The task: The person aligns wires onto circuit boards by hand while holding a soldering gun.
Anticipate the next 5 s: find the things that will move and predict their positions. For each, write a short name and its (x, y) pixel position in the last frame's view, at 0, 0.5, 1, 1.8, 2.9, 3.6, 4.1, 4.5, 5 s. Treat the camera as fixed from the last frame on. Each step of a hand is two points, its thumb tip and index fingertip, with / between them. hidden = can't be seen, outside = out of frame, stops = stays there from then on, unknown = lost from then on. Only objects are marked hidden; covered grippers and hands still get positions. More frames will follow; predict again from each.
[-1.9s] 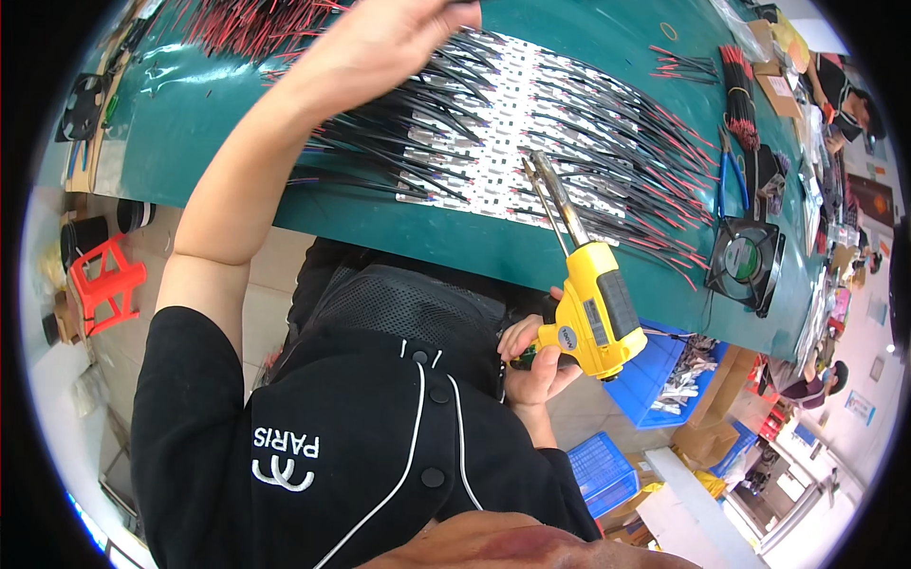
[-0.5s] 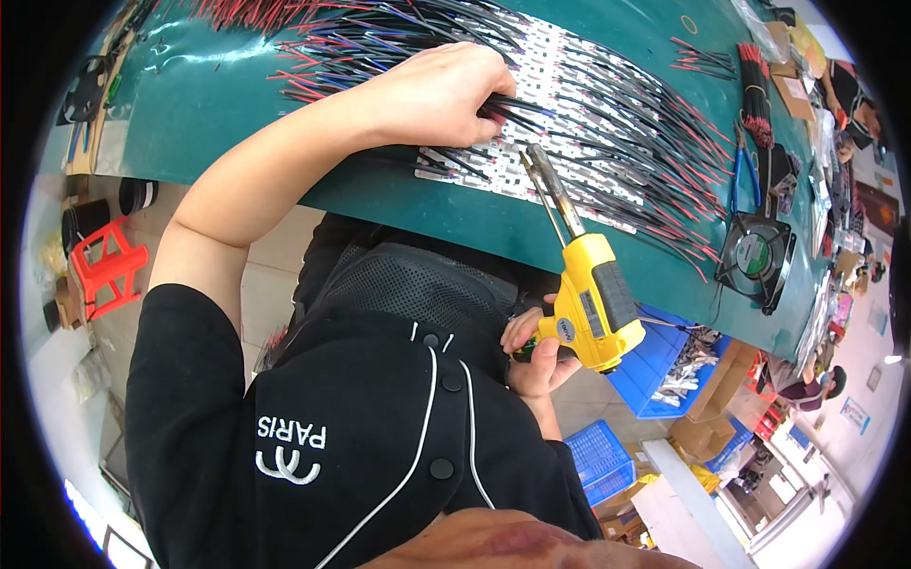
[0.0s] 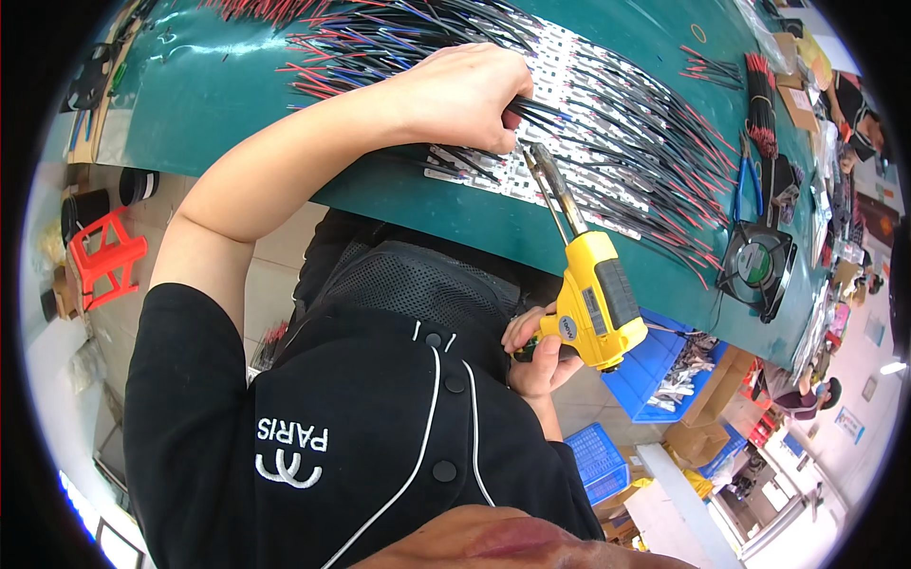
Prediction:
bunch of blue-tipped black wires: (521, 108) (520, 109) (519, 110) (521, 110) (518, 110) (522, 126) stops
left hand: (503, 131)/(504, 103) (503, 134)/(507, 103) (504, 133)/(508, 98) (501, 135)/(506, 104) (499, 129)/(497, 109) (493, 146)/(506, 115) stops

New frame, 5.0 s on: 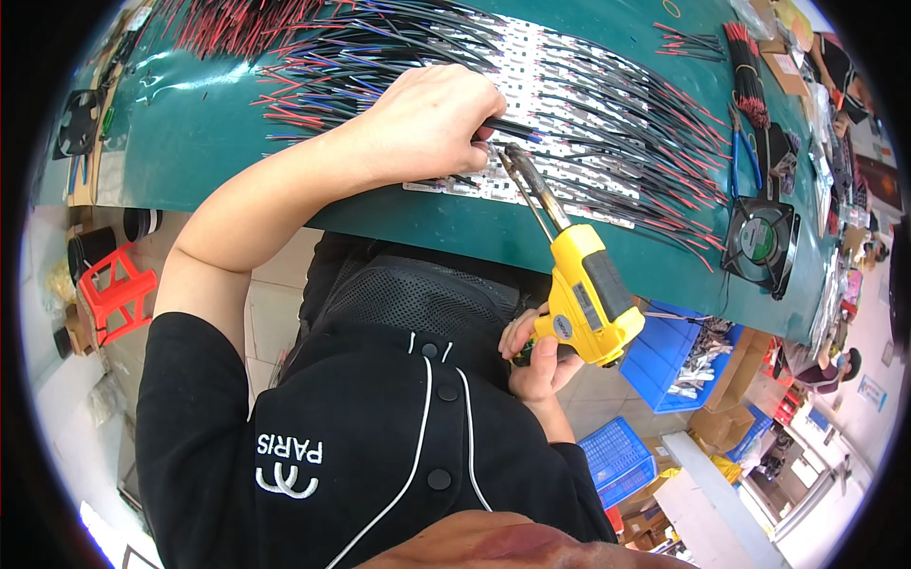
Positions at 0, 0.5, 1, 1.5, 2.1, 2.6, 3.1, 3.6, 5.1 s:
yellow soldering gun: (589, 287) (613, 308) (646, 319) (622, 317) (596, 314) (584, 313) (581, 307) (595, 319) (584, 315)
bunch of blue-tipped black wires: (495, 125) (490, 118) (398, 32) (454, 147) (462, 142) (474, 132) stops
left hand: (470, 154)/(477, 119) (473, 142)/(482, 109) outside (473, 157)/(473, 145) (476, 157)/(468, 137) (474, 160)/(463, 141) stops
right hand: (545, 336)/(545, 302) (565, 356)/(566, 293) (578, 325)/(604, 285) (572, 347)/(574, 298) (551, 347)/(561, 297) (541, 347)/(541, 319) (536, 343)/(540, 309) (550, 354)/(558, 304) (541, 351)/(534, 333)

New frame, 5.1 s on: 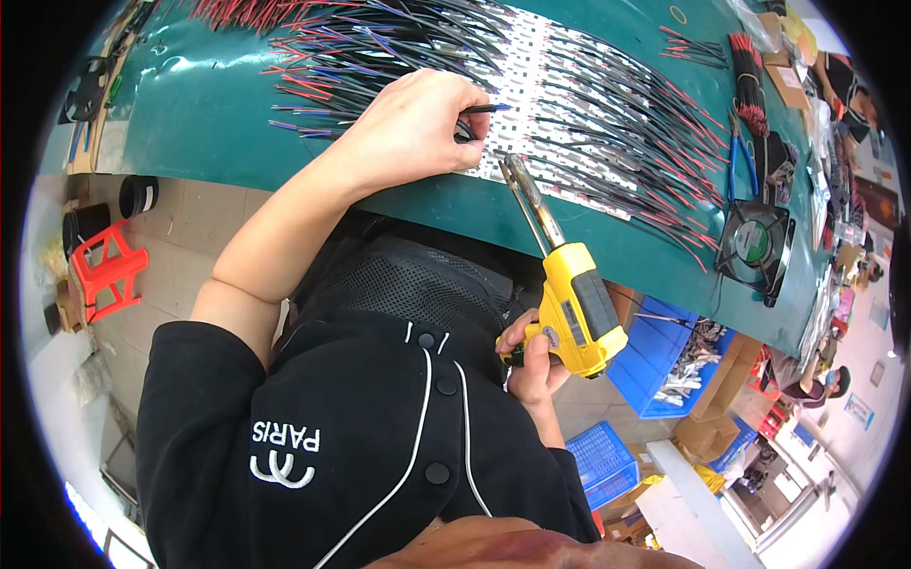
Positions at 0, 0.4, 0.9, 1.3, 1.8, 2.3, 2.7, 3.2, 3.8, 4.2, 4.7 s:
yellow soldering gun: (578, 303) (573, 299) (597, 312) (595, 313) (600, 317) (585, 324) (577, 320) (574, 314) (585, 321) (579, 327) (568, 319)
bunch of blue-tipped black wires: (475, 110) (487, 121) (486, 123) (451, 86) (445, 142) (457, 147) (480, 138) (488, 134) (488, 135) (478, 135) (484, 152)
left hand: (473, 142)/(468, 126) (476, 145)/(473, 127) (473, 143)/(473, 123) (456, 92)/(461, 88) (460, 150)/(465, 132) (471, 164)/(473, 140) (469, 153)/(474, 134) (466, 161)/(467, 146) (467, 163)/(466, 146) (468, 161)/(464, 141) (468, 168)/(471, 148)
right hand: (532, 336)/(526, 320) (528, 331)/(531, 304) (552, 343)/(558, 291) (550, 344)/(555, 292) (557, 347)/(560, 297) (541, 354)/(550, 304) (534, 354)/(539, 314) (533, 348)/(521, 335) (537, 353)/(545, 307) (536, 362)/(530, 332) (528, 354)/(520, 334)

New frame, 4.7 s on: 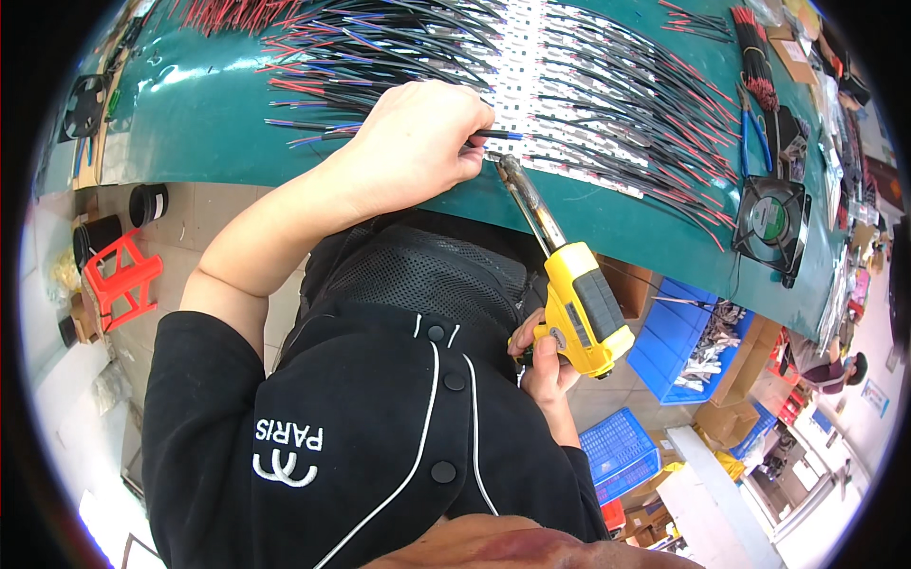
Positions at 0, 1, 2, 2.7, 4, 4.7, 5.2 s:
yellow soldering gun: (582, 303) (595, 308) (579, 304) (657, 305) (708, 266) stops
left hand: (471, 151)/(472, 131) (470, 150)/(470, 132) (470, 149)/(477, 129) (470, 145)/(471, 126) (608, 22)/(598, 5) (562, 27)/(575, 16) (550, 34)/(552, 27)
right hand: (542, 340)/(533, 320) (553, 343)/(555, 298) (535, 342)/(539, 303) (626, 339)/(608, 285) (689, 287)/(677, 233) (689, 288)/(682, 239) (689, 287)/(683, 238)

